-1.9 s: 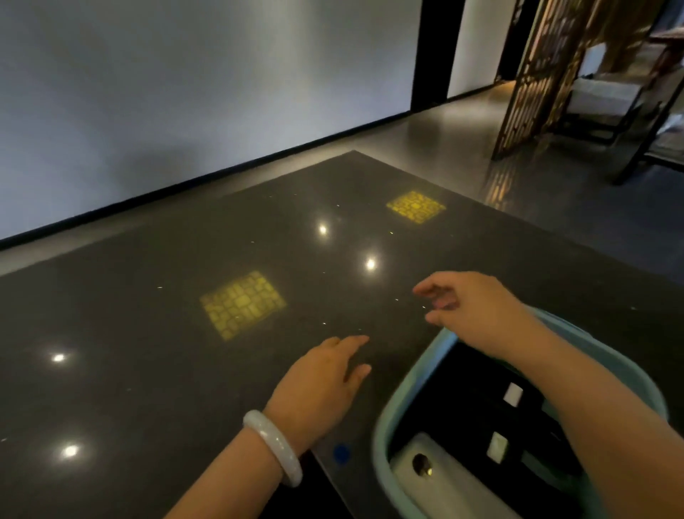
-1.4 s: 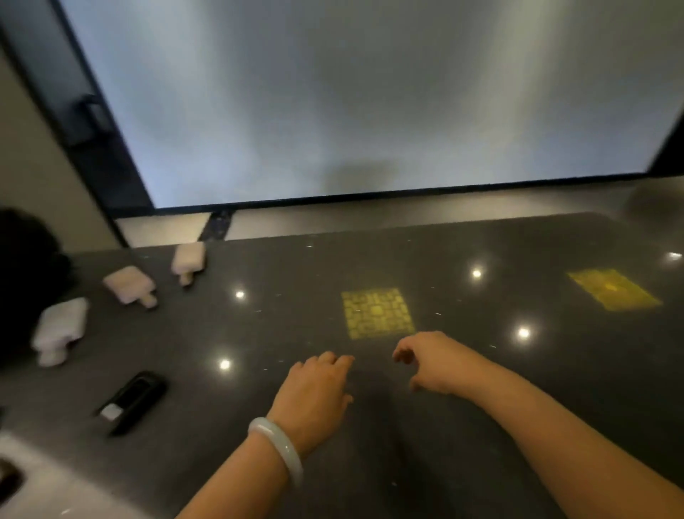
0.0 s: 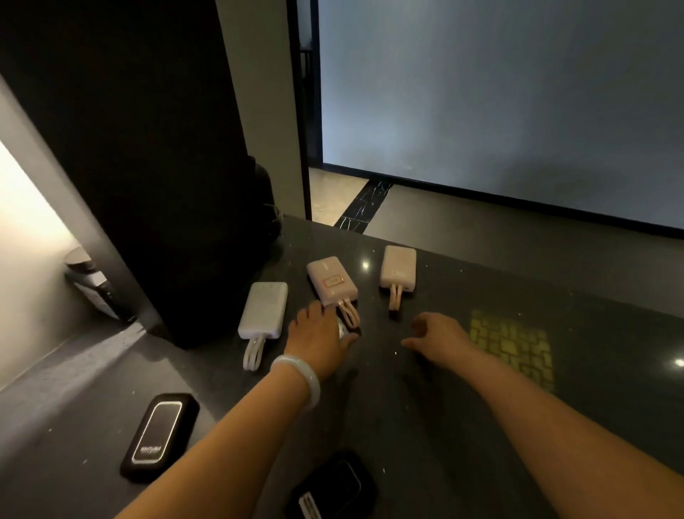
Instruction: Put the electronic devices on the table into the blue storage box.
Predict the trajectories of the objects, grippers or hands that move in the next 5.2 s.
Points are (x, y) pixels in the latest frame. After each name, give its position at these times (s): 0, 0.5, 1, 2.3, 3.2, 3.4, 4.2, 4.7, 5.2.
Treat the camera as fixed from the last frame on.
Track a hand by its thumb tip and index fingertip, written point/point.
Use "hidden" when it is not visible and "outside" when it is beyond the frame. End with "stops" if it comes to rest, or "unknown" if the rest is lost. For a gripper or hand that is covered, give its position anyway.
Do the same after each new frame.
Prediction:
pink power bank with red-bordered sticker: (332, 280) (332, 278) (360, 322) hidden hidden hidden hidden hidden hidden
plain pink power bank: (399, 268) (396, 265) (421, 327) hidden hidden hidden hidden hidden hidden
left hand: (355, 334)/(333, 304) (359, 276)/(328, 253) (388, 343)/(371, 296) unknown
right hand: (401, 342)/(411, 321) (376, 267)/(404, 247) (413, 353)/(424, 305) unknown

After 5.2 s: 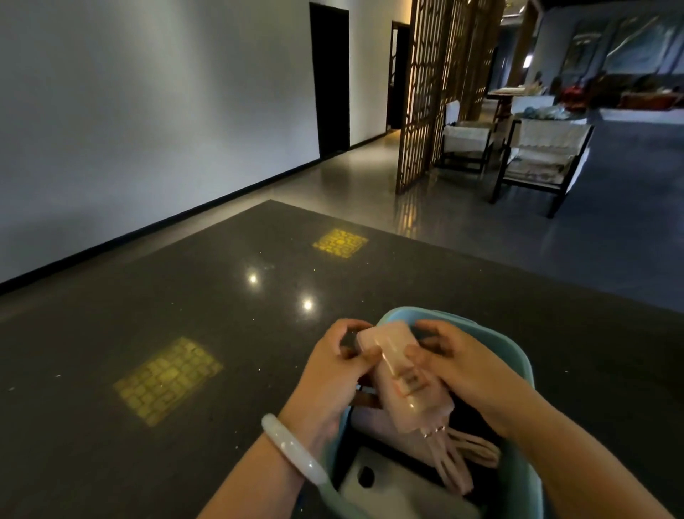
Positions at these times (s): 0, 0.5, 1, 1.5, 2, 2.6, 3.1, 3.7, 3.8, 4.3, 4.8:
pink power bank with red-bordered sticker: (405, 376) (422, 347) (413, 371) (413, 374) (412, 375) (417, 378) stops
left hand: (379, 346)/(380, 327) (362, 364)/(358, 339) (358, 365)/(363, 347) (358, 367)/(361, 349) (357, 367)/(362, 349) (225, 407)/(226, 383) outside unknown
right hand: (402, 354)/(406, 328) (412, 366)/(418, 310) (409, 357)/(406, 338) (404, 366)/(399, 346) (404, 366)/(399, 347) (279, 342)/(273, 322) outside outside outside outside outside

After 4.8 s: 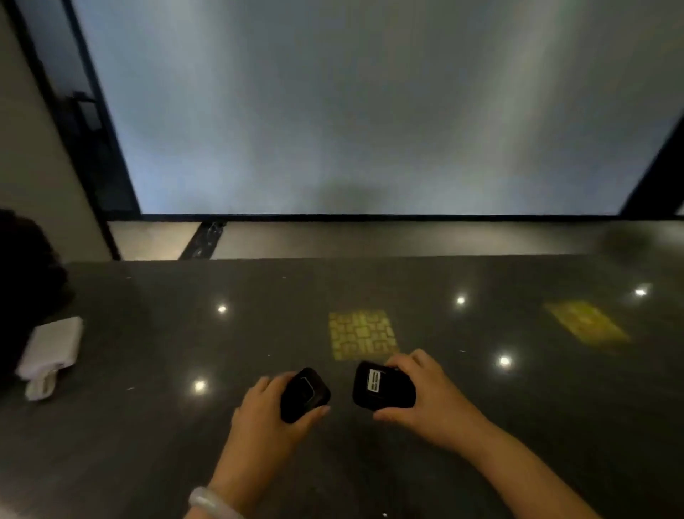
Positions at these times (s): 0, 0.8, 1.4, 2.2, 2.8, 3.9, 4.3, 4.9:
black pocket device with white label: (385, 387) outside outside outside outside stops
black pocket device with silver outline: (299, 398) outside outside outside outside outside outside outside
left hand: (331, 405)/(304, 371) outside outside outside outside outside outside outside
right hand: (372, 418)/(379, 370) outside outside outside outside outside outside outside

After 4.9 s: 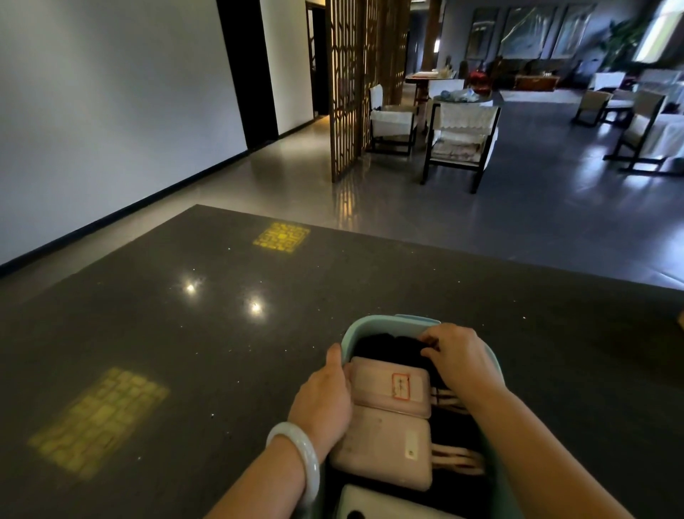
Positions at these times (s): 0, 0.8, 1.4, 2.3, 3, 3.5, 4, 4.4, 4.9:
black pocket device with silver outline: hidden hidden hidden hidden hidden hidden hidden outside (201, 481)
white power bank with cable loop: hidden hidden hidden hidden hidden hidden hidden outside (343, 386)
left hand: (346, 361)/(346, 341) (349, 357)/(345, 351) outside unknown
right hand: (422, 349)/(415, 334) (406, 343)/(403, 336) (108, 494)/(83, 466) unknown

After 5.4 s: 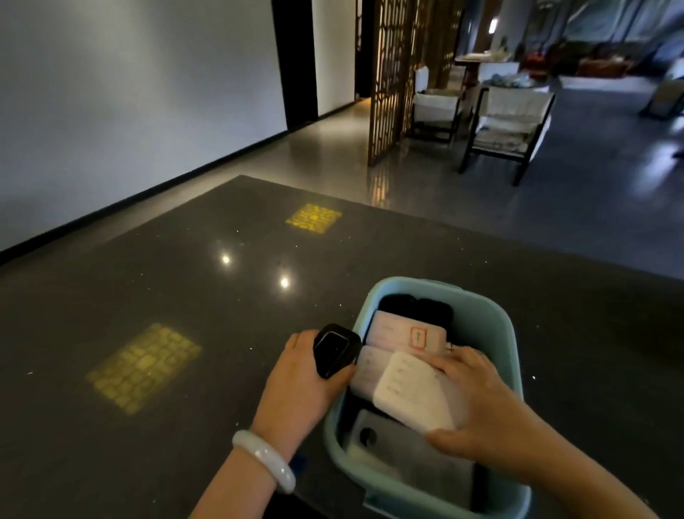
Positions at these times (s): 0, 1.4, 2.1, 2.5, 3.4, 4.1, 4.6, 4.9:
black pocket device with silver outline: (333, 352) (354, 350) (487, 298) (473, 319) (473, 330) stops
white power bank with cable loop: (422, 396) (392, 438) stops
left hand: (357, 367)/(331, 335) (376, 374)/(354, 320) (377, 329)/(366, 300) (371, 327)/(368, 298) (371, 329)/(363, 300) (372, 328)/(365, 299) (372, 330)/(365, 299) (381, 340)/(379, 301)
right hand: (418, 438)/(422, 344) (395, 418)/(387, 389) (501, 292)/(504, 280) (475, 316)/(484, 304) (477, 329)/(480, 314) (479, 328)/(479, 311) (477, 350)/(482, 320) (488, 364)/(494, 335)

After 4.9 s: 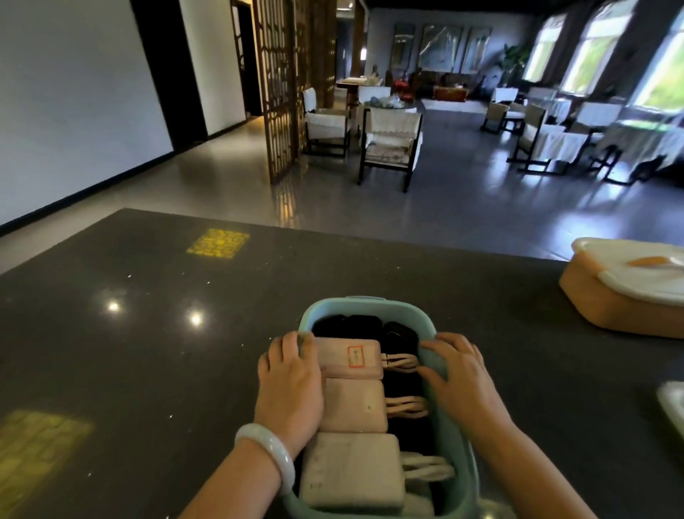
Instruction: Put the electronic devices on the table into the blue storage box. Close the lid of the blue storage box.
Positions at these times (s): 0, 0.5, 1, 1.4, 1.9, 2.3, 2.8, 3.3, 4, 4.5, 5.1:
cream lid with blue handle: (674, 405) (674, 405) (674, 405) outside outside outside outside (576, 389) (368, 382) (373, 397) (379, 400)
left hand: (322, 367)/(313, 327) (491, 392)/(479, 368) outside outside outside/(683, 392) outside (682, 448)/(635, 412) (529, 392)/(483, 342) (287, 397)/(277, 365) (288, 410)/(287, 382) (341, 410)/(331, 363)
right hand: (421, 364)/(421, 336) (520, 404)/(527, 371) outside outside outside outside outside (607, 365)/(630, 326) (424, 349)/(439, 313) (432, 362)/(443, 326) outside/(364, 428)

